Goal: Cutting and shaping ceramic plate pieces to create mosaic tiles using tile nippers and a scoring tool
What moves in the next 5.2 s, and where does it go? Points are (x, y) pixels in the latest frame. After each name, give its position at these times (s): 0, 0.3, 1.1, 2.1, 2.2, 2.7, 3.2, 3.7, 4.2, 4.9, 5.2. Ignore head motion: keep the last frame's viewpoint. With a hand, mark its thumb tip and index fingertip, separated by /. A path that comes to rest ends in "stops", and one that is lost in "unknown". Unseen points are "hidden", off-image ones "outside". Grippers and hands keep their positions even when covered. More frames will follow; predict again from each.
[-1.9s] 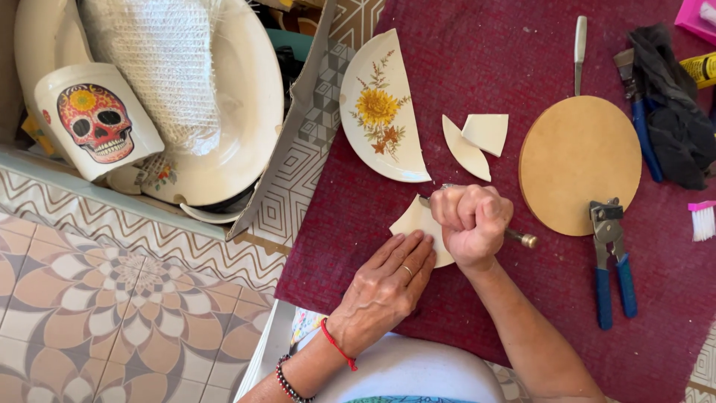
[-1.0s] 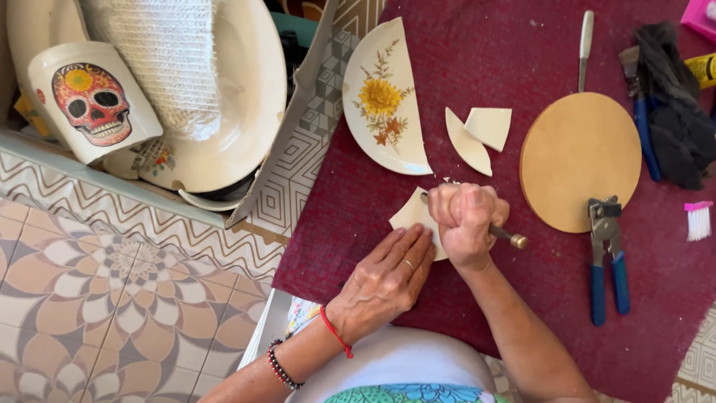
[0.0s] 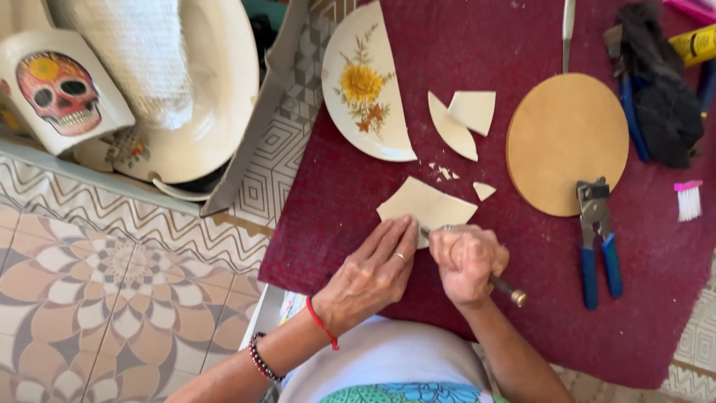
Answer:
dark-handled scoring tool with brass end: (474, 266) (474, 275) (490, 212) (468, 197) (469, 200) (481, 233) (485, 280) (546, 264) (526, 252) stops
fan-shaped cream plate shard: (426, 208) (426, 209) (422, 213) (419, 212) (419, 212) (418, 211) (428, 217) (422, 223) stops
left hand: (409, 252)/(415, 239) (410, 253)/(414, 240) (409, 254)/(416, 241) (407, 250)/(421, 235) (408, 251)/(420, 235) (408, 252)/(417, 236) (410, 262)/(415, 240) (387, 225)/(412, 214) (354, 295)/(351, 297) (440, 159)/(473, 149) (395, 192)/(416, 173)
right hand: (477, 244)/(459, 273) (476, 254)/(459, 283) (513, 183)/(488, 218) (468, 166)/(460, 203) (464, 169)/(458, 207) (479, 203)/(467, 240) (481, 256)/(469, 286) (519, 240)/(538, 257) (513, 250)/(523, 240) (580, 278)/(603, 265) (611, 282)/(605, 268)

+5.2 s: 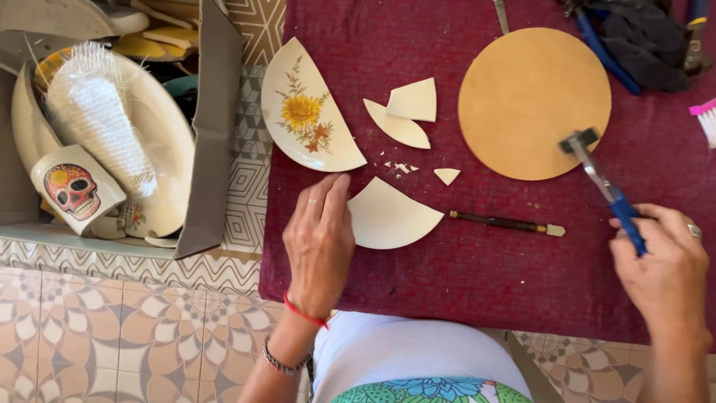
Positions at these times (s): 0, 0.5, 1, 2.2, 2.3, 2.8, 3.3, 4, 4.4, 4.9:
blue-handled tile pliers: (607, 190) (537, 254) (484, 276) (447, 249) (447, 230) (472, 242) (460, 240) (462, 233) (476, 248) (470, 255)
fan-shaped cream plate shard: (392, 216) (396, 220) (369, 193) (356, 109) (359, 112) (373, 161) (378, 183) (383, 190) (404, 204) (400, 208)
left hand: (336, 198)/(346, 176) (375, 223)/(365, 220) (339, 208)/(330, 200) (338, 147)/(323, 139) (340, 148)/(324, 141) (339, 173)/(333, 151) (356, 199)/(339, 181) (368, 211)/(351, 199) (392, 220)/(380, 209) (392, 216)/(382, 199)
right hand: (627, 233)/(617, 219) (537, 293)/(523, 319) (492, 309)/(485, 286) (452, 276)/(472, 282) (456, 263)/(477, 267) (474, 284)/(487, 306) (469, 281)/(453, 283) (472, 269)/(496, 248) (507, 289)/(506, 286) (505, 311)/(494, 298)

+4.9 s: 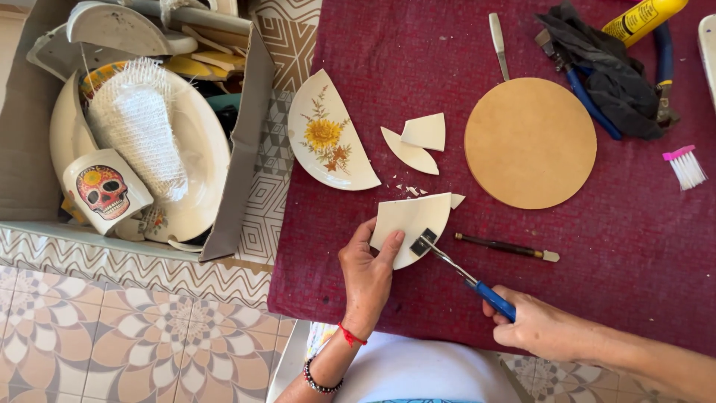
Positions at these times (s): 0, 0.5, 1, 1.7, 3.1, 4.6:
blue-handled tile pliers: (468, 278) (469, 276) (473, 280) (545, 269) (486, 261) (479, 276)
fan-shaped cream plate shard: (408, 226) (394, 236) (368, 221) (359, 215) stops
triangular cream plate shard: hidden (424, 201) (422, 194) (430, 193) (406, 216) (409, 232)
left hand: (399, 234)/(389, 218) (399, 232)/(389, 225) (355, 216)/(358, 198) (415, 188)/(397, 146) (383, 223)/(378, 208) (391, 243)/(380, 228)
right hand: (500, 333)/(489, 320) (499, 334)/(502, 325) (488, 315)/(515, 329) (530, 318)/(500, 333) (533, 302)/(498, 246) (502, 312)/(496, 300)

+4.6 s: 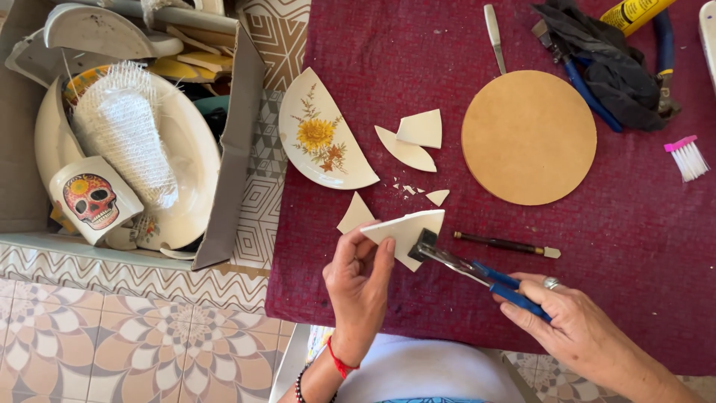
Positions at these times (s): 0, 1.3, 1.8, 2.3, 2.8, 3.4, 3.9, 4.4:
triangular cream plate shard: (408, 233) (421, 232) (421, 218) (414, 224) (416, 225) (416, 229) (428, 233) (428, 237)
left hand: (390, 245)/(378, 229) (402, 238)/(392, 236) (399, 222)/(386, 231) (382, 227)/(386, 227) (384, 234)/(384, 236) (381, 237)/(382, 237) (395, 243)/(395, 240) (397, 244)/(399, 243)
right hand: (505, 311)/(498, 298) (527, 329)/(522, 311) (527, 303)/(514, 255) (528, 310)/(493, 252) (516, 306)/(490, 253) (504, 315)/(490, 294) (509, 307)/(537, 327) (507, 307)/(509, 265)

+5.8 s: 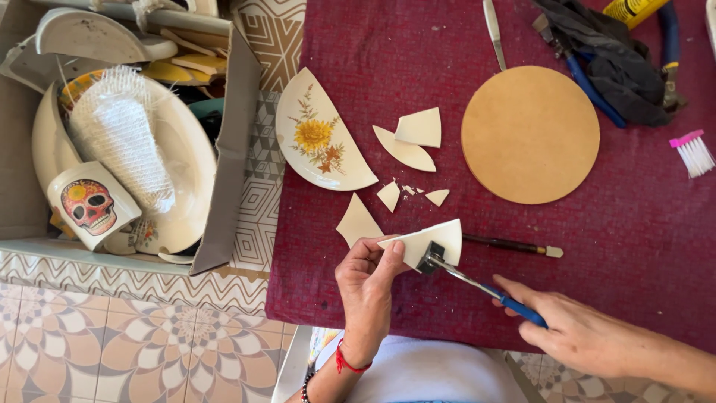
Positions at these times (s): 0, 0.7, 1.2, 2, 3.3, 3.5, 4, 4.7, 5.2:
dark-handled scoring tool with brass end: (508, 243) (508, 243) (508, 243) (508, 243) (508, 243) (508, 243) (504, 240) (546, 268) (553, 291)
blue-handled tile pliers: (486, 289) (483, 284) (482, 278) (480, 268) (559, 224) (564, 227) stops
fan-shaped cream plate shard: (359, 223) (359, 223) (359, 223) (359, 223) (359, 223) (349, 231) (340, 237) (313, 240) (313, 269)
triangular cream plate shard: (428, 244) (427, 241) (432, 237) (431, 223) (422, 235) stops
left hand: (398, 245)/(398, 249) (398, 246)/(399, 244) (404, 243)/(403, 242) (409, 236)/(408, 250) (335, 216)/(325, 199) (351, 225)/(336, 200) (332, 240)/(333, 241) (342, 251)/(334, 240) (344, 278)/(348, 286)
right hand: (523, 322)/(494, 275) (505, 315)/(488, 275) (509, 309)/(503, 306) (513, 309)/(499, 303) (575, 250)/(581, 215) (568, 252)/(595, 225) (531, 253)/(514, 241) (555, 251)/(545, 251) (525, 253)/(530, 262)

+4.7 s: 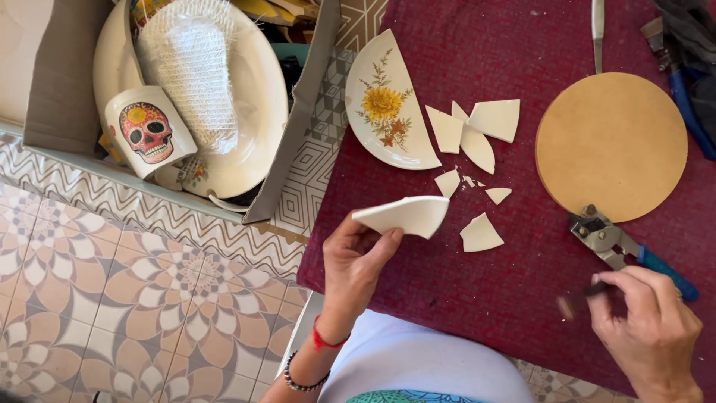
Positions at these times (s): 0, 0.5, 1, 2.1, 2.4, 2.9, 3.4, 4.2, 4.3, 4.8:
dark-handled scoring tool with brass end: (593, 291) (601, 316) (593, 318) (486, 206) (470, 217) (446, 219) (434, 219) (455, 247) (462, 251) (471, 269)
fan-shaped cream plate shard: (407, 215) (418, 246) (420, 233) (396, 226) (394, 221) (388, 215) (383, 214) (389, 221) stops
left hand: (400, 233)/(391, 220) (405, 261)/(410, 270) (404, 234)/(390, 206) (408, 260)/(401, 249) (406, 253)/(404, 242) (403, 249)/(405, 235) (395, 249)/(399, 248) (396, 257)/(405, 250) (395, 258)/(404, 252) (405, 253)/(405, 248)
right hand: (613, 276)/(603, 274) (583, 271)/(588, 282) (562, 280)/(579, 283) (501, 182)/(458, 209) (472, 204)/(444, 233) (437, 195)/(427, 229) (407, 198)/(408, 228) (441, 224)/(426, 254) (449, 228)/(437, 259) (471, 246)/(447, 275)

